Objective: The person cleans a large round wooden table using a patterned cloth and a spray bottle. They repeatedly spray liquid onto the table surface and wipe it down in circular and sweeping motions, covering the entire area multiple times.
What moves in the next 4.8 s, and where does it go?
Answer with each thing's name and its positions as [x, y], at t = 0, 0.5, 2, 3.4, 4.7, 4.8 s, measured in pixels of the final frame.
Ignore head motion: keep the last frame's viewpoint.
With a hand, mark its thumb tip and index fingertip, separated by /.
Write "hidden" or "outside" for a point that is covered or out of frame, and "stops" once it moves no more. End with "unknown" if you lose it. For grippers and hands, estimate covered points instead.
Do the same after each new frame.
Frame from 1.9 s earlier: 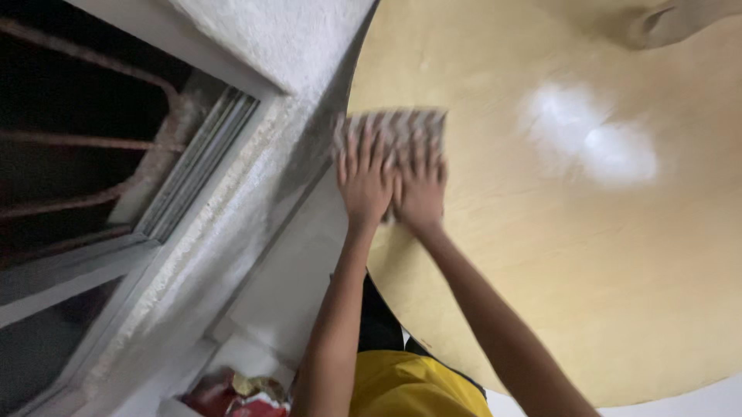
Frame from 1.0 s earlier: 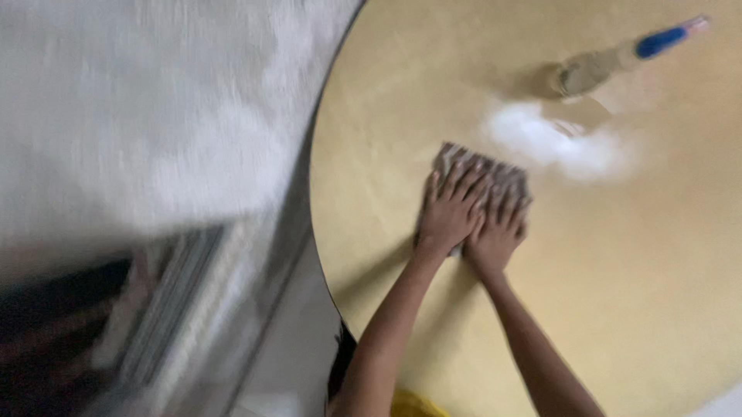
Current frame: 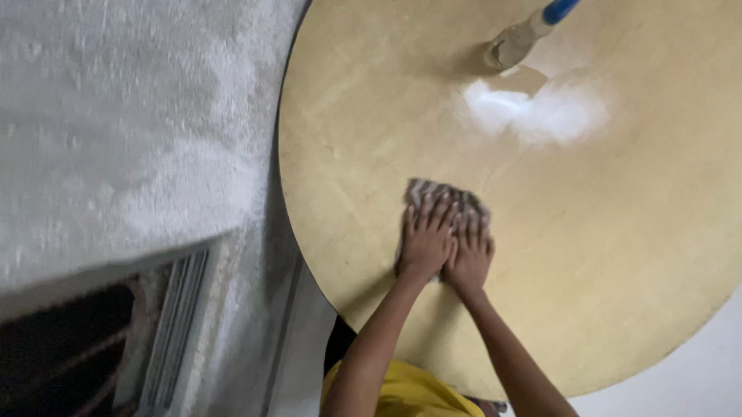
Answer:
brown chevron patterned cloth: [446, 224] [393, 67] [358, 124] [401, 311] [473, 236] [496, 172]
left hand: [452, 236]/[453, 204] [391, 77]/[383, 46] [356, 132]/[347, 101] [370, 367]/[380, 332] [437, 172]/[438, 164] [451, 120]/[452, 112]
right hand: [451, 240]/[461, 217] [396, 81]/[411, 51] [362, 139]/[373, 112] [417, 375]/[432, 352] [560, 259]/[558, 250] [577, 213]/[576, 206]

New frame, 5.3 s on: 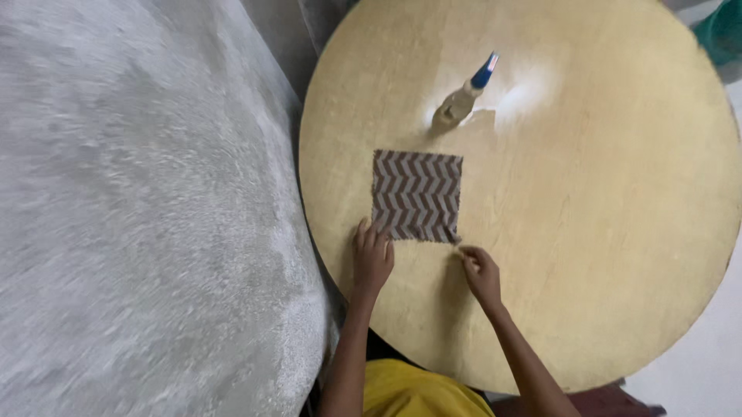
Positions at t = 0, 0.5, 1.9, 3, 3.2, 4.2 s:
brown chevron patterned cloth: [417, 197] [411, 151] [407, 138] stops
clear spray bottle with blue nozzle: [466, 96] [462, 83] [494, 94] [422, 60] [382, 49] [535, 164]
left hand: [391, 245]/[388, 229] [429, 152]/[424, 128] [420, 134]/[416, 110] [423, 132]/[417, 109] [425, 139]/[416, 110] [422, 133]/[417, 109]
right hand: [463, 256]/[463, 249] [451, 75]/[471, 58] [485, 54]/[490, 63] [404, 36]/[414, 32] [363, 25]/[373, 23] [546, 143]/[547, 148]

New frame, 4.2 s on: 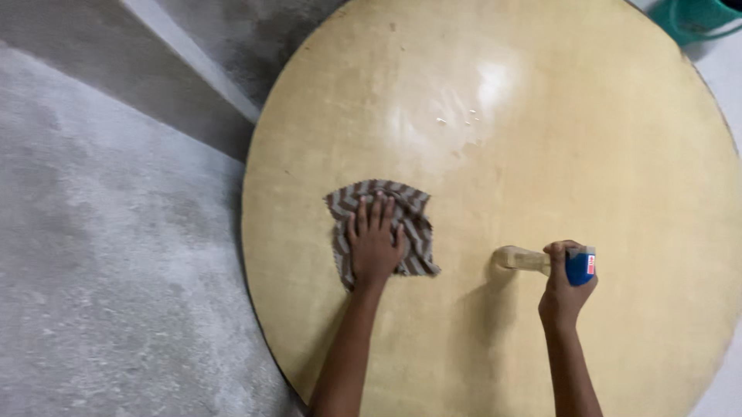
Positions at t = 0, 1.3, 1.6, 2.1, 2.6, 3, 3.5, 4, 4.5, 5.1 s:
brown chevron patterned cloth: [381, 232] [411, 143] [380, 70] [400, 176] [353, 43] [389, 189] [397, 104] [363, 273] [366, 211] [397, 409]
clear spray bottle with blue nozzle: [543, 262] [557, 277] stops
left hand: [401, 225]/[390, 196] [409, 155]/[407, 126] [371, 71]/[365, 45] [398, 182]/[390, 155] [339, 44]/[326, 21] [389, 196]/[374, 167] [391, 112]/[381, 88] [363, 277]/[341, 258] [358, 226]/[346, 204] outside/[375, 397]
right hand: [555, 242]/[556, 244] [414, 154]/[425, 129] [375, 72]/[383, 43] [403, 179]/[409, 154] [342, 45]/[349, 13] [390, 192]/[394, 165] [388, 109]/[401, 79] [366, 276]/[361, 251] [359, 222]/[364, 193] [400, 415]/[391, 389]

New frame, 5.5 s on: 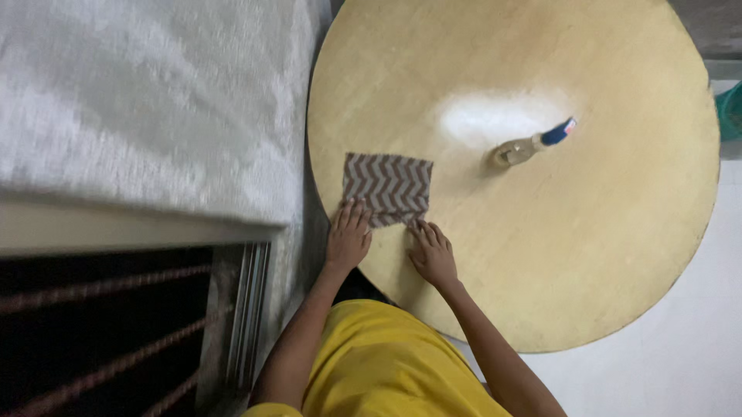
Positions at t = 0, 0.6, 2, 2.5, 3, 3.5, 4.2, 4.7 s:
brown chevron patterned cloth: [387, 190] [401, 234] [558, 365] [603, 403] outside outside outside outside
left hand: [369, 234]/[366, 213] [380, 284]/[375, 269] [508, 354]/[500, 346] [548, 411]/[541, 396] [730, 360]/[716, 354] outside outside outside/[727, 237]
right hand: [411, 253]/[416, 226] [437, 296]/[436, 270] [610, 359]/[594, 351] [692, 383]/[667, 378] outside outside outside outside

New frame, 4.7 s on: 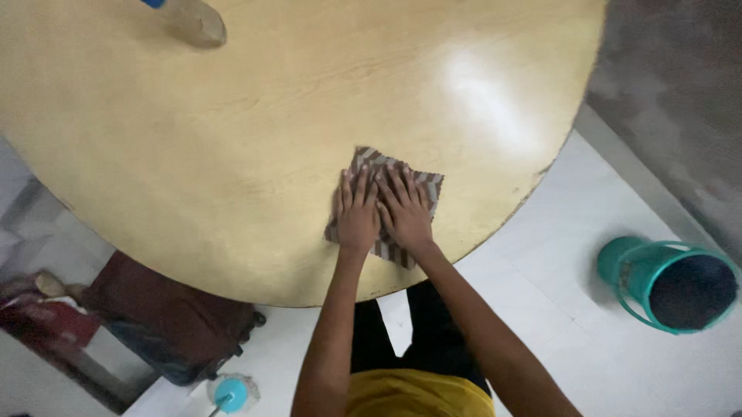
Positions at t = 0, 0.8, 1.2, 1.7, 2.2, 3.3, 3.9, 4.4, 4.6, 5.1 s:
brown chevron patterned cloth: [386, 206] [353, 154] [411, 238] [291, 129] [274, 205] [400, 285] [429, 303] [448, 269] [466, 253] [461, 232]
left hand: [377, 207]/[375, 181] [347, 162]/[334, 133] [412, 240]/[396, 217] [281, 127]/[265, 99] [289, 276]/[260, 254] [336, 279]/[335, 263] [345, 300]/[353, 283] [325, 296]/[340, 280] [357, 279]/[368, 261] [401, 281]/[407, 261]
right hand: [384, 204]/[388, 176] [352, 159]/[346, 130] [410, 237]/[401, 215] [288, 127]/[280, 96] [343, 257]/[327, 223] [459, 296]/[463, 274] [523, 305]/[519, 288] [564, 274]/[553, 255] [601, 241]/[586, 228] [564, 217]/[552, 216]

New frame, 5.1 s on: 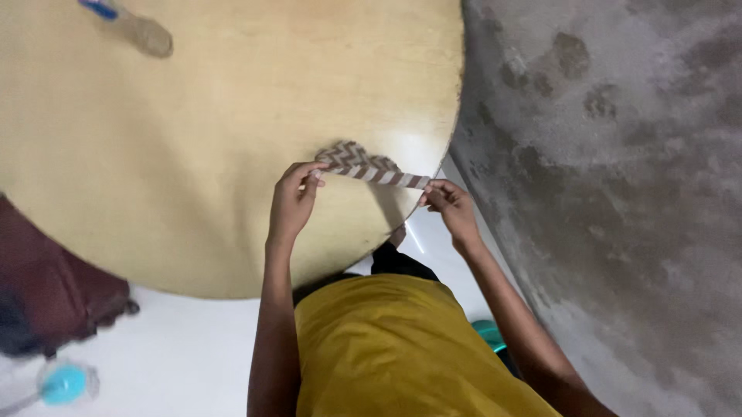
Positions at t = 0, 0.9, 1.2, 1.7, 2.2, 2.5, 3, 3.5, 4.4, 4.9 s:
brown chevron patterned cloth: [369, 168] [475, 49] outside [461, 42] outside [442, 3] [437, 1] outside [422, 65] outside
left hand: [319, 176]/[328, 166] [429, 65]/[429, 60] [442, 6]/[441, 1] [433, 93]/[433, 88] [427, 53]/[426, 48] [440, 36]/[433, 16] [437, 9]/outside outside [425, 71]/[415, 56] [396, 6]/outside
right hand: [434, 191]/[428, 191] [527, 41]/[522, 43] outside [508, 69]/[506, 69] [488, 26]/[489, 16] [447, 18]/outside [436, 6]/outside outside [426, 68]/[422, 52] outside

